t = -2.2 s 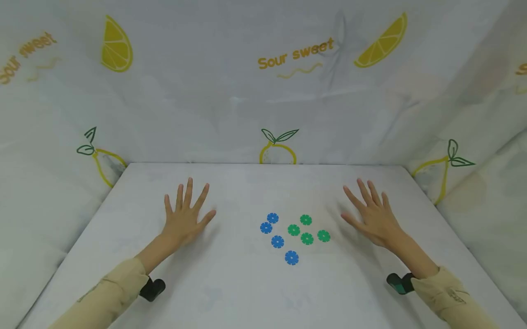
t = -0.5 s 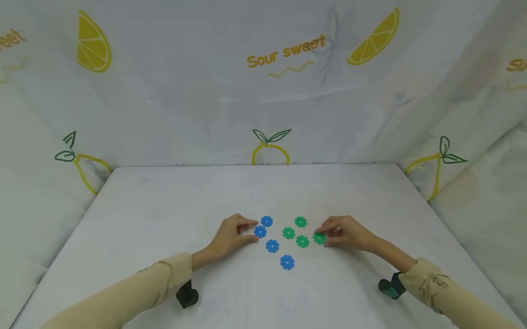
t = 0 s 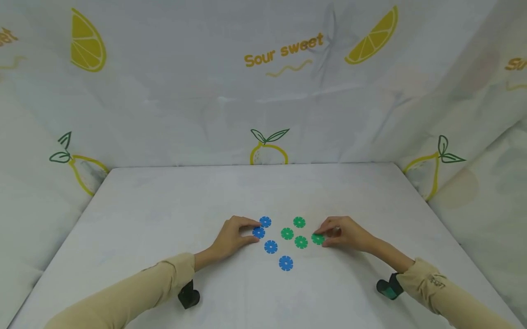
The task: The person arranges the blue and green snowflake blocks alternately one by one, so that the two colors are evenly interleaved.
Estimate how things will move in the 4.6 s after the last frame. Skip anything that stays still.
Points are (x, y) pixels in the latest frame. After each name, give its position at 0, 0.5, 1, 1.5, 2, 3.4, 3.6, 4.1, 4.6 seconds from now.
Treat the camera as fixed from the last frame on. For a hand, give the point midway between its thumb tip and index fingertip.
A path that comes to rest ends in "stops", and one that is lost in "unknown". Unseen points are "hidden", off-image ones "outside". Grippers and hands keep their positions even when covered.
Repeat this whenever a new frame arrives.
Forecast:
blue snowflake block: (259, 232) (258, 234) (258, 235) (256, 235) (253, 235) (211, 194) (213, 196) (217, 199) (218, 198)
left hand: (266, 234) (265, 235) (265, 237) (262, 237) (260, 236) (215, 195) (217, 197) (221, 199) (221, 200)

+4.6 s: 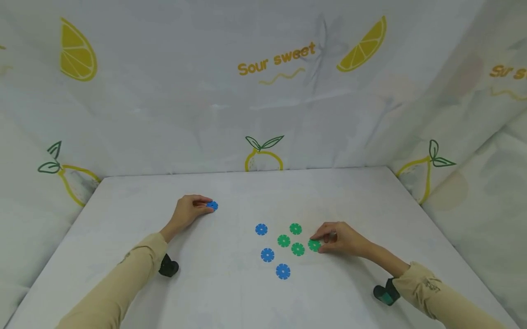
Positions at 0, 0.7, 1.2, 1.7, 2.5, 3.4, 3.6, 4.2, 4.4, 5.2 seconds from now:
green snowflake block: (315, 245) (315, 245) (317, 244) (313, 230) (276, 209) (242, 198) (236, 199) (226, 203) stops
right hand: (322, 247) (322, 248) (324, 246) (321, 231) (284, 211) (250, 200) (244, 200) (233, 203) stops

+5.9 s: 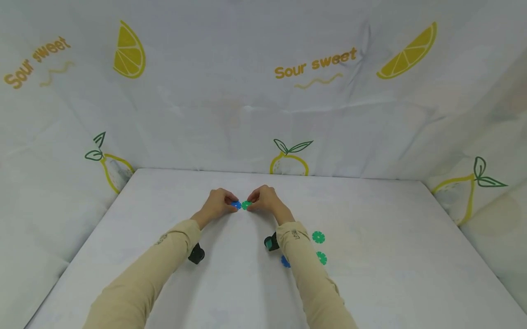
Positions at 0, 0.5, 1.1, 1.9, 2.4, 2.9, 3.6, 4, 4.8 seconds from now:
left hand: (242, 206) (244, 205) (252, 205) stops
right hand: (254, 206) (255, 205) (281, 194) (311, 234) (313, 276) (311, 282) (310, 287) (312, 290) (311, 273)

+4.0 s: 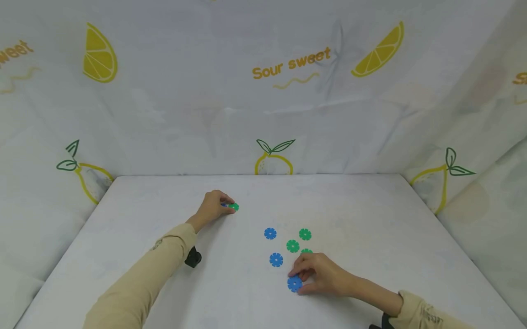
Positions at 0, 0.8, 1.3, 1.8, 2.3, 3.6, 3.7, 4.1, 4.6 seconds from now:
blue snowflake block: (295, 283) (292, 267) (286, 251) (274, 232) (263, 217) (247, 206) stops
right hand: (299, 288) (297, 270) (292, 253) (281, 235) (269, 220) (252, 206) stops

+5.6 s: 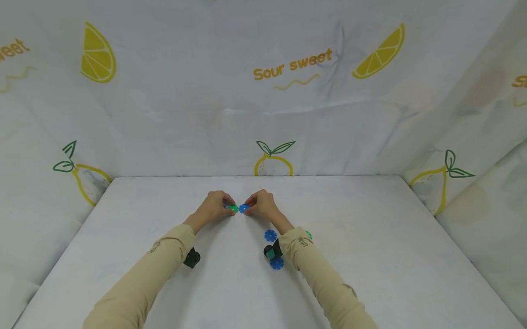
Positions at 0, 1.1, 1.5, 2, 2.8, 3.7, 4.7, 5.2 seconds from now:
right hand: (250, 209) (279, 204) (295, 217) (316, 240) (321, 257) (315, 264) stops

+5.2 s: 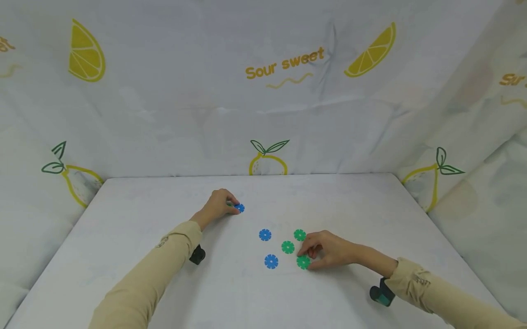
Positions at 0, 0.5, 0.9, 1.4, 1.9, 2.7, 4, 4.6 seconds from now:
green snowflake block: (303, 261) (304, 262) (300, 248) (291, 224) (276, 212) (252, 207) stops
right hand: (309, 265) (310, 265) (309, 251) (299, 226) (284, 215) (260, 208) stops

